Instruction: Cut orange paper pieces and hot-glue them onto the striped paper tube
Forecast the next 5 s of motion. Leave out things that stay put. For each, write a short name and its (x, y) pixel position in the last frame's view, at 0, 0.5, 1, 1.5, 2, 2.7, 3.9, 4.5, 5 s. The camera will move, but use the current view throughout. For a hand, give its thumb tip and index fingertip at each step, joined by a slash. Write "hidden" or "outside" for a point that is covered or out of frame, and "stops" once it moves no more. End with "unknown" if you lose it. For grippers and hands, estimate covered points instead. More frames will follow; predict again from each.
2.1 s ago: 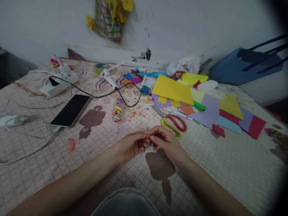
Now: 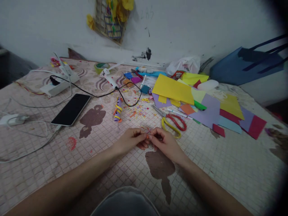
small orange paper piece: (148, 137) (149, 138) (147, 137) (147, 138) (147, 139) (143, 141) (137, 128) (141, 139) (141, 139)
left hand: (151, 136)/(149, 141) (151, 134)/(149, 141) (149, 134)/(148, 140) (150, 135)/(148, 140) (150, 136)/(147, 141) (142, 142)/(142, 145) (138, 128)/(135, 132) (142, 138)/(140, 142) (141, 139)/(140, 143)
right hand: (148, 137)/(150, 140) (149, 138)/(151, 142) (150, 138)/(149, 137) (150, 139)/(148, 138) (149, 141)/(149, 137) (146, 144)/(145, 146) (151, 134)/(146, 128) (147, 141)/(142, 141) (145, 142)/(141, 142)

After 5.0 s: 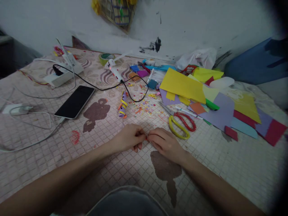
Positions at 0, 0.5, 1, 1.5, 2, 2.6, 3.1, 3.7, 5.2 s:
small orange paper piece: (147, 137) (146, 139) (145, 139) (145, 141) (146, 141) (147, 142) (147, 142) (148, 143) (146, 141)
left hand: (147, 137)/(146, 141) (137, 147)/(146, 142) (138, 148)/(145, 144) (139, 151)/(147, 145) (139, 152)/(148, 144) (139, 153)/(148, 146) (140, 153)/(148, 145) (139, 153)/(149, 146) (139, 143)/(145, 142)

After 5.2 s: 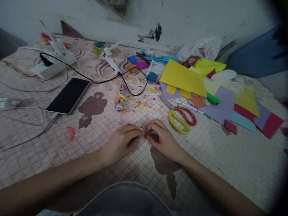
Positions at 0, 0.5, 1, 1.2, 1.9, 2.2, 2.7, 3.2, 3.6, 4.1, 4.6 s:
left hand: (139, 139)/(145, 137) (143, 135)/(146, 136) stops

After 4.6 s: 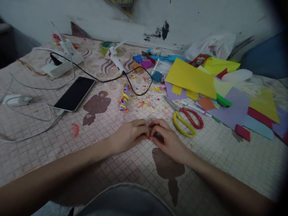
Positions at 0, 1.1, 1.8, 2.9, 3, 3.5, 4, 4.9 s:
right hand: (153, 138)/(151, 139) (153, 137)/(151, 138) (154, 137)/(152, 139) (159, 143)/(151, 142) (160, 145)/(150, 143) (159, 144)/(149, 141) (159, 145)/(148, 141) (153, 137)/(151, 140)

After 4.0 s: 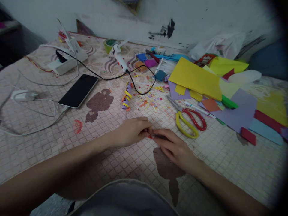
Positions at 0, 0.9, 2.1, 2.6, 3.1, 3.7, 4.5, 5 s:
right hand: (160, 145)/(150, 140) (155, 136)/(153, 139) (161, 146)/(150, 141) (160, 146)/(150, 141) (159, 147)/(148, 142) (160, 145)/(150, 142) (158, 134)/(155, 134) (154, 138)/(152, 134)

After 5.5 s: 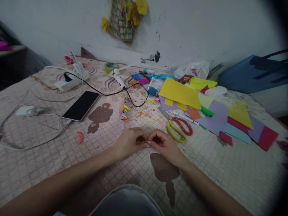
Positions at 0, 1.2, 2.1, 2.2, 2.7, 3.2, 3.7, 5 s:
small orange paper piece: (148, 145) (147, 139) (147, 139) (147, 139) (146, 138) (145, 139) (146, 140) (145, 141)
left hand: (149, 144)/(147, 143) (150, 137)/(149, 143) (149, 141)/(149, 142) (149, 140)/(148, 142) (148, 139)/(148, 140) (147, 139)/(147, 141) (148, 141)/(149, 143) (148, 143)/(145, 145)
right hand: (149, 142)/(149, 142) (152, 144)/(147, 145) (154, 136)/(153, 132) (158, 133)/(155, 130) (150, 142)/(146, 141) (150, 143)/(145, 143) (149, 141)/(147, 141) (148, 141)/(147, 143)

